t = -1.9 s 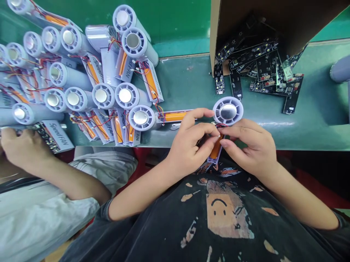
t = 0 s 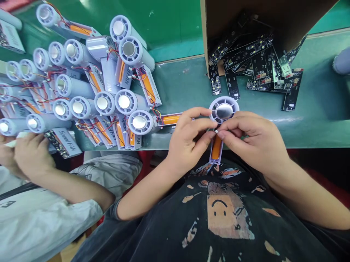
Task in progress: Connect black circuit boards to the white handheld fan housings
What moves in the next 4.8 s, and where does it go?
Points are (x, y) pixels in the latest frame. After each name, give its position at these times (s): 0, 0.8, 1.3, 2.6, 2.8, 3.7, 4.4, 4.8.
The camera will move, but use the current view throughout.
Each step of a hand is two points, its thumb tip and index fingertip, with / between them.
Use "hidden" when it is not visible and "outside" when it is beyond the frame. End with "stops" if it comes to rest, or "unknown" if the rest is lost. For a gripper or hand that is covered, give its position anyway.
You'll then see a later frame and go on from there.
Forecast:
white handheld fan housing: (221, 127) (219, 125) (221, 122) (221, 125) (220, 126) (220, 124) (222, 117) (221, 116)
black circuit board: (211, 132) (207, 132) (220, 149) (222, 153) (223, 153) (237, 150) (235, 147) (235, 134)
left hand: (213, 133)/(214, 125) (208, 134)/(214, 128) (215, 197)/(226, 132) (216, 135)/(219, 137) (215, 134)/(216, 134) (216, 128)/(217, 128) (207, 137)/(218, 126) (213, 131)/(215, 128)
right hand: (220, 131)/(219, 137) (218, 126)/(219, 134) (215, 157)/(223, 157) (220, 154)/(224, 159) (219, 152)/(234, 160) (227, 144)/(232, 153) (226, 140)/(231, 147) (231, 133)/(230, 136)

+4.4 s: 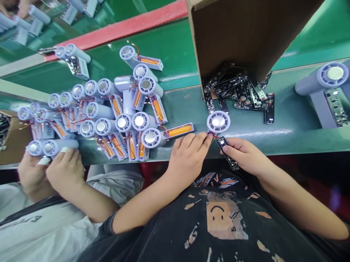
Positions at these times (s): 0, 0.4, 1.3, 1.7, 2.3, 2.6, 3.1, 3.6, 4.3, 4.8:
white handheld fan housing: (215, 130) (216, 128) (214, 126) (212, 129) (212, 134) (214, 135) (214, 134) (208, 132) (216, 139) (211, 136)
black circuit board: (228, 154) (228, 143) (229, 143) (230, 141) (232, 143) (232, 139) (233, 139) (233, 141) (229, 146) (228, 146)
left hand: (205, 147)/(213, 137) (210, 142)/(211, 139) (213, 137)/(222, 120) (216, 136)/(222, 121) (216, 140)/(221, 136) (217, 140)/(220, 138) (216, 138)/(223, 135) (220, 137)/(225, 137) (206, 139)/(224, 124) (214, 138)/(220, 125)
right hand: (220, 148)/(225, 155) (224, 143)/(224, 145) (228, 144)/(225, 135) (227, 142)/(224, 133) (232, 145)/(227, 135) (235, 144)/(231, 134) (236, 144)/(232, 135) (236, 143)/(231, 136) (228, 146)/(225, 140) (225, 145)/(221, 138)

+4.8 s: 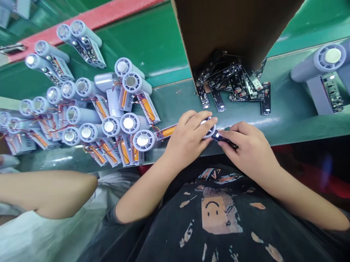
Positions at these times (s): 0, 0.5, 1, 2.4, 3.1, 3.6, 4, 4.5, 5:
white handheld fan housing: (208, 132) (209, 136) (209, 140) (300, 86) stops
black circuit board: (226, 141) (229, 141) (227, 139) (315, 103) stops
white handheld fan housing: (156, 136) (156, 136) (156, 136) (168, 129) (196, 136) (190, 133) (189, 134) (193, 134) (184, 131)
black circuit board: (218, 100) (218, 100) (218, 100) (218, 100) (190, 170) (190, 147) (192, 140) (183, 140) (180, 151)
left hand: (210, 135)/(216, 121) (213, 138)/(216, 122) (217, 136)/(219, 132) (178, 133)/(181, 125) (194, 171)/(200, 161) (203, 151)/(200, 143) (199, 141)/(199, 144) (190, 139)/(191, 135) (182, 149)/(183, 141)

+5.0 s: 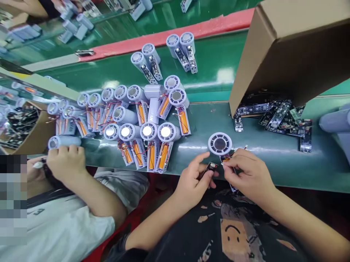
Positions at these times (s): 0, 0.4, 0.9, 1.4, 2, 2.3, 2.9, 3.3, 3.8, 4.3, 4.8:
black circuit board: (208, 170) (207, 169) (208, 169) (209, 165) (211, 163) (217, 162) (216, 161) (213, 158) (210, 163) stops
left hand: (212, 170)/(212, 160) (210, 167)/(217, 161) (212, 167)/(219, 161) (211, 168)/(218, 161) (209, 172)/(229, 161) (215, 172)/(234, 159) (215, 170)/(227, 164) (213, 168)/(228, 159) (215, 167)/(215, 158) (216, 167)/(215, 168) (215, 164)/(213, 158)
right hand: (227, 162)/(225, 170) (222, 163)/(223, 173) (219, 162)/(221, 172) (234, 164)/(231, 159) (238, 161)/(233, 157) (239, 157)/(234, 152) (237, 147)/(230, 147) (234, 173)/(226, 173) (223, 164)/(215, 164) (221, 166)/(217, 164) (222, 161)/(220, 165)

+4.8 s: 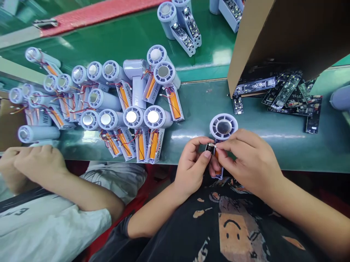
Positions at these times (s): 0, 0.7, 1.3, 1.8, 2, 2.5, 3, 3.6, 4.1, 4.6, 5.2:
black circuit board: (209, 149) (211, 149) (206, 152) (211, 151) (213, 152) (212, 155) (221, 171) (235, 175) (229, 166) (229, 165) (223, 163)
left hand: (213, 151)/(211, 144) (214, 152)/(216, 146) (212, 152)/(216, 149) (217, 154)/(212, 146) (217, 154)/(214, 148) (214, 158)/(220, 153) (219, 200)/(227, 150) (219, 150)/(224, 152) (214, 156)/(217, 153) (213, 153)/(215, 153) (209, 155)/(216, 155)
right hand: (220, 146)/(219, 151) (221, 145)/(221, 154) (235, 147)/(232, 143) (223, 147)/(221, 154) (223, 149)/(223, 156) (224, 151)/(223, 157) (219, 173)/(230, 171) (229, 177)/(227, 183) (225, 171)/(228, 178) (228, 167)/(231, 180) (222, 165)/(226, 175)

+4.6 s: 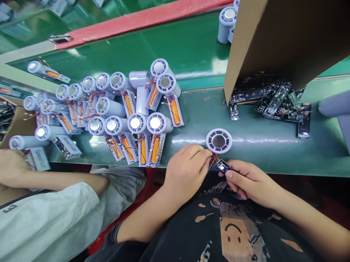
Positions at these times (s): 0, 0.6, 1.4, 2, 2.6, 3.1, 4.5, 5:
white handheld fan housing: (217, 149) (216, 150) (219, 152) (219, 151) (216, 156) (217, 157) (215, 154) (215, 155)
black circuit board: (225, 169) (220, 167) (226, 161) (233, 164) (232, 168) (229, 168) stops
left hand: (210, 157)/(212, 157) (207, 159)/(213, 159) (215, 160)/(212, 153) (209, 163)/(215, 158) (208, 180)/(217, 167) (213, 161)/(219, 154) (208, 174)/(210, 180) (210, 172)/(210, 180)
right hand: (224, 171)/(228, 183) (219, 169)/(223, 178) (222, 162)/(228, 171) (234, 168)/(229, 154) (231, 172)/(225, 156) stops

